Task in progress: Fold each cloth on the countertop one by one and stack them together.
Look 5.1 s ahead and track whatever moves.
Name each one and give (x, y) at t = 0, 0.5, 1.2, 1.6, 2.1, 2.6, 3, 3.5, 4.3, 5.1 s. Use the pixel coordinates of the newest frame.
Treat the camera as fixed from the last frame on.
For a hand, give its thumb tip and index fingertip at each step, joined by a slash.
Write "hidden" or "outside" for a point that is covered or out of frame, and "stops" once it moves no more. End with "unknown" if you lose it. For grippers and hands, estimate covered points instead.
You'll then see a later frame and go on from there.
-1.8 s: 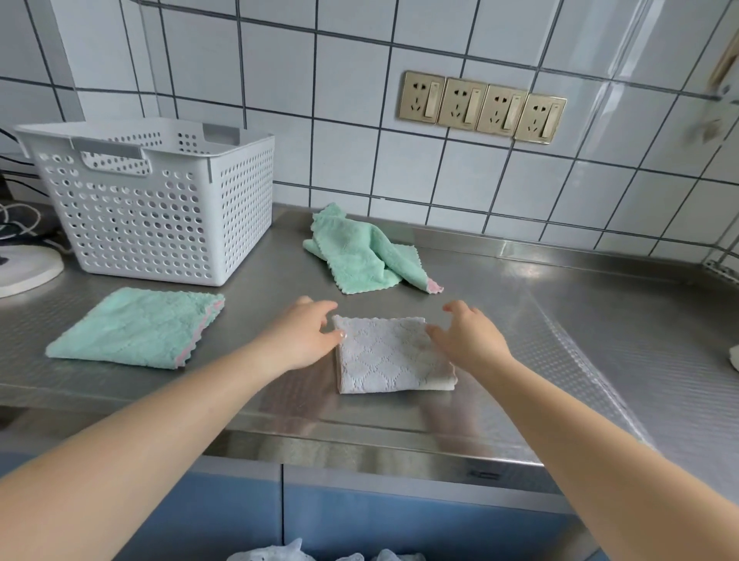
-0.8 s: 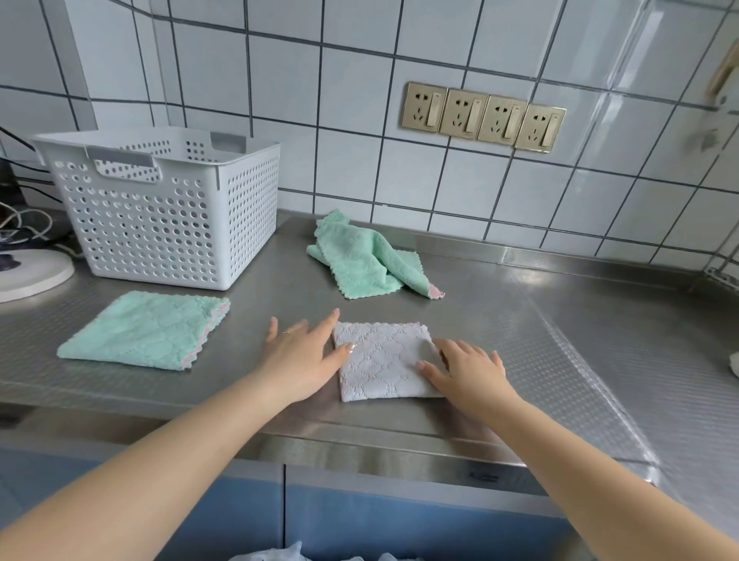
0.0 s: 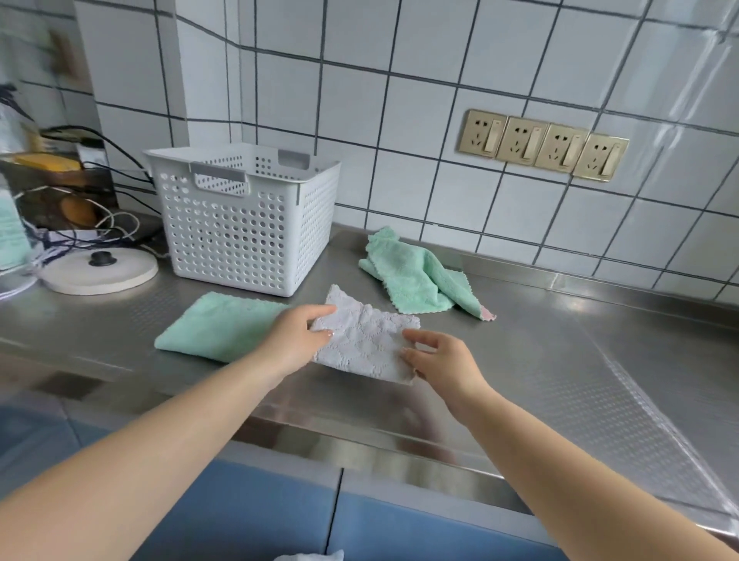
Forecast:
light grey cloth: (365, 339) (233, 310) (221, 312) stops
pink and green cloth: (424, 282) (424, 282) (424, 282) (424, 282) (424, 282) (421, 279) (439, 260) (461, 227) (437, 216) (446, 373)
left hand: (328, 330)/(333, 301) (202, 299)/(208, 274) (217, 288)/(239, 269) (232, 313)/(231, 287) (320, 299)/(326, 284) (382, 296)/(391, 278) (397, 247)/(393, 253) (392, 169)/(393, 176) (385, 111)/(383, 112) (344, 359)/(341, 364)
right hand: (403, 351)/(402, 333) (272, 322)/(273, 309) (247, 305)/(242, 288) (233, 320)/(268, 300) (339, 315)/(355, 304) (406, 301)/(403, 305) (460, 229)/(453, 228) (532, 171)/(525, 175) (554, 158)/(552, 172) (565, 389)/(570, 400)

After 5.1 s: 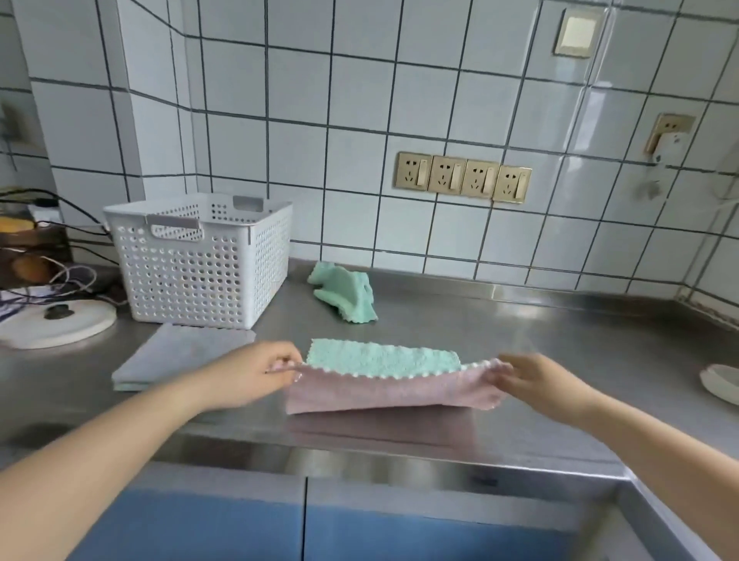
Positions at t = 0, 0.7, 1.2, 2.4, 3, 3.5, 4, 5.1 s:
pink and green cloth: (390, 377) (395, 399) (393, 392) (391, 392) (380, 388) (395, 415) (381, 419) (383, 358)
left hand: (299, 375)/(296, 379) (320, 361)/(316, 362) (325, 352)/(321, 350) (363, 378)/(352, 351) (376, 448)/(382, 435) (346, 417)/(348, 422) (327, 435)/(354, 394) (338, 344)/(342, 356)
right hand: (488, 377)/(494, 387) (467, 381)/(484, 395) (461, 368)/(477, 381) (418, 386)/(432, 364) (398, 373)/(378, 367) (436, 387)/(409, 386) (446, 438)/(405, 405) (416, 348)/(435, 365)

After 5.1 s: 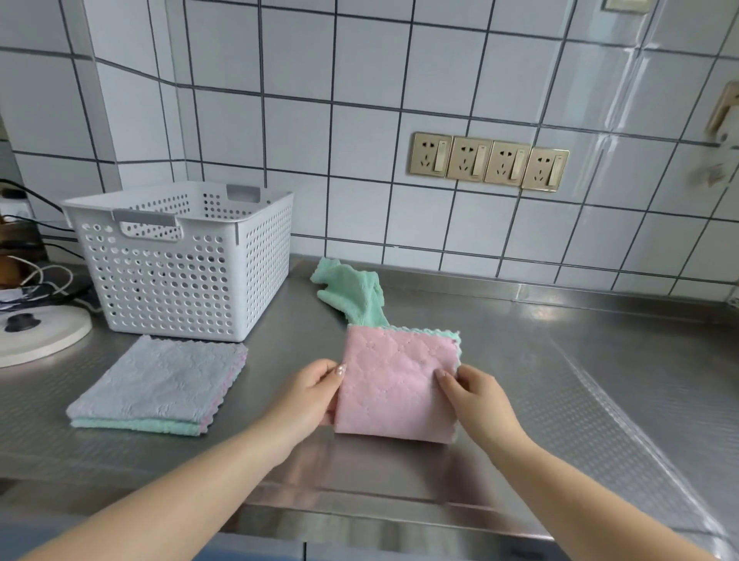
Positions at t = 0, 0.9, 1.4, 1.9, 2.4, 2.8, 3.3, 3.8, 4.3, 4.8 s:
pink and green cloth: (397, 384) (394, 392) (383, 396) (383, 396) (382, 388) (342, 359) (169, 356) (169, 367) stops
left hand: (342, 366)/(347, 381) (365, 375)/(359, 352) (373, 381)/(370, 352) (349, 372)/(324, 362) (358, 376)/(352, 347) (303, 341)/(311, 299) (135, 344)/(146, 315) (131, 353)/(140, 336) (177, 361)/(172, 332) (217, 341)/(224, 324)
right hand: (437, 371)/(461, 394) (436, 369)/(440, 379) (384, 382)/(388, 361) (392, 379)/(412, 360) (395, 378)/(417, 362) (370, 366)/(373, 345) (215, 361)/(219, 338) (210, 358)/(220, 341) (184, 371)/(206, 344) (256, 355)/(282, 333)

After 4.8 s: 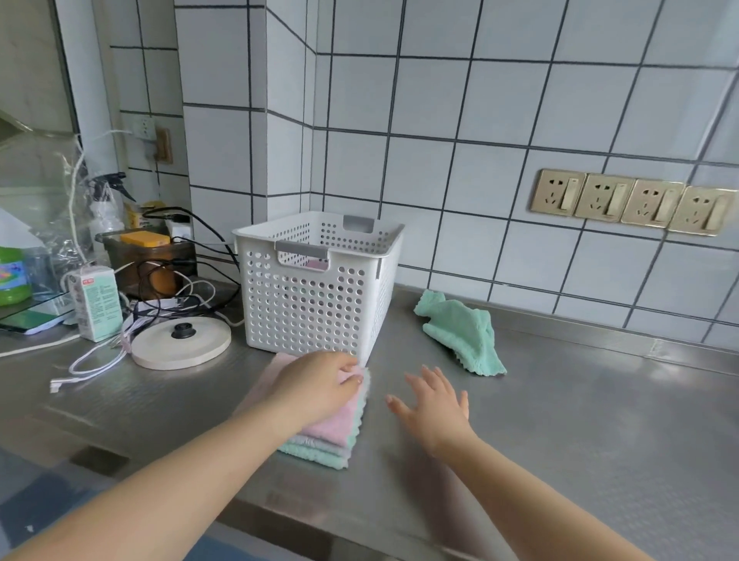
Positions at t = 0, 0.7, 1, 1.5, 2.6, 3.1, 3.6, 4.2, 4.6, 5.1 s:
pink and green cloth: (462, 331) (464, 330) (465, 327) (502, 333) (551, 332) (526, 369) (543, 282) (539, 441) (565, 512) (543, 482)
left hand: (359, 373)/(361, 355) (480, 376)/(480, 365) (484, 361)/(482, 362) (535, 287)/(536, 287) (556, 249)/(562, 219) (457, 232)/(463, 234) (461, 199)/(471, 193) (458, 452)/(462, 452) (455, 466)/(458, 473) (446, 410)/(449, 395)
right hand: (388, 391)/(406, 370) (491, 375)/(489, 372) (499, 361)/(501, 364) (567, 296)/(558, 305) (686, 210)/(667, 222) (677, 283)/(659, 272) (692, 228)/(682, 227) (694, 503)/(678, 490) (729, 537)/outside (659, 462)/(664, 467)

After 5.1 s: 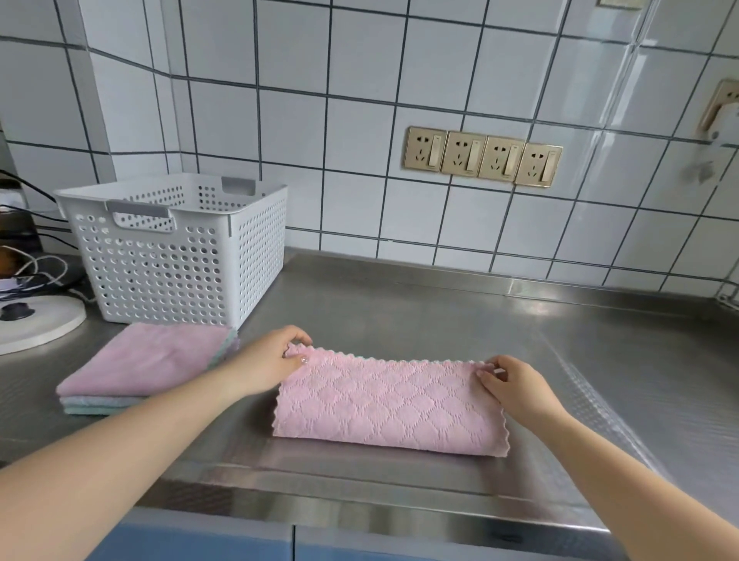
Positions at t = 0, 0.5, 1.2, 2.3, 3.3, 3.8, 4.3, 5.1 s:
pink and green cloth: (390, 403) (390, 396) (386, 394) (381, 395) (380, 449) (381, 439) (388, 387) (387, 389)
left hand: (304, 354)/(310, 341) (311, 352)/(311, 334) (374, 387)/(379, 374) (372, 454)/(371, 450) (317, 451)/(360, 428) (323, 459)/(356, 426) (364, 372)/(336, 327) (362, 350)/(359, 349)
right hand: (477, 371)/(480, 374) (472, 368)/(474, 372) (382, 383)/(379, 370) (389, 383)/(375, 373) (457, 490)/(404, 446) (452, 468)/(417, 457) (428, 370)/(436, 397) (424, 365)/(429, 366)

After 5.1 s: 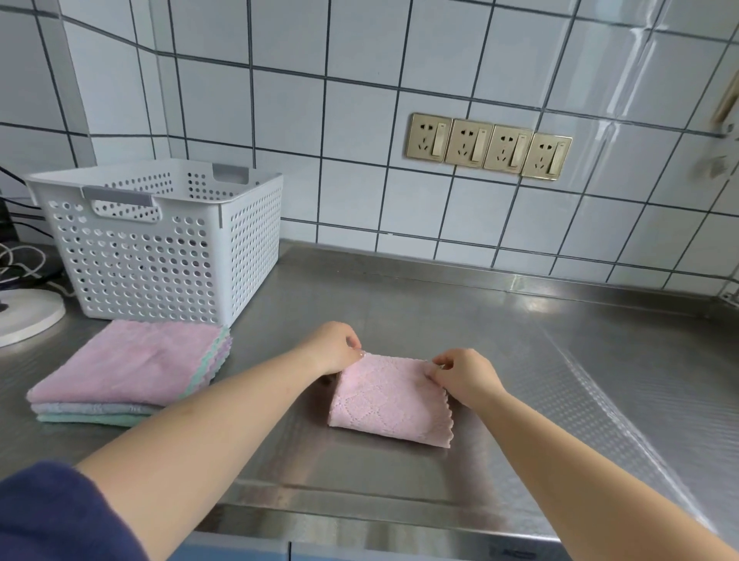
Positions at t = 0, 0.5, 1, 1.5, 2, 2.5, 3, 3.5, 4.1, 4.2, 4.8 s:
pink and green cloth: (391, 398) (391, 391) (390, 399) (390, 399) (390, 399) (364, 391) (161, 342) (114, 352) (126, 360) stops
left hand: (362, 351)/(358, 349) (349, 348)/(349, 351) (393, 366)/(391, 357) (373, 374)/(358, 347) (341, 375)/(335, 343) (321, 370)/(330, 342) (145, 320)/(161, 286) (82, 350)/(104, 320) (148, 336)/(171, 320) (146, 344)/(164, 318) (127, 337)/(123, 311)
right hand: (427, 367)/(432, 368) (428, 352)/(434, 356) (414, 345)/(417, 331) (392, 378)/(404, 355) (409, 405)/(419, 378) (406, 395)/(407, 377) (254, 358)/(232, 342) (190, 360)/(208, 340) (144, 342)/(154, 338) (145, 350)/(166, 340) (182, 338)/(217, 348)

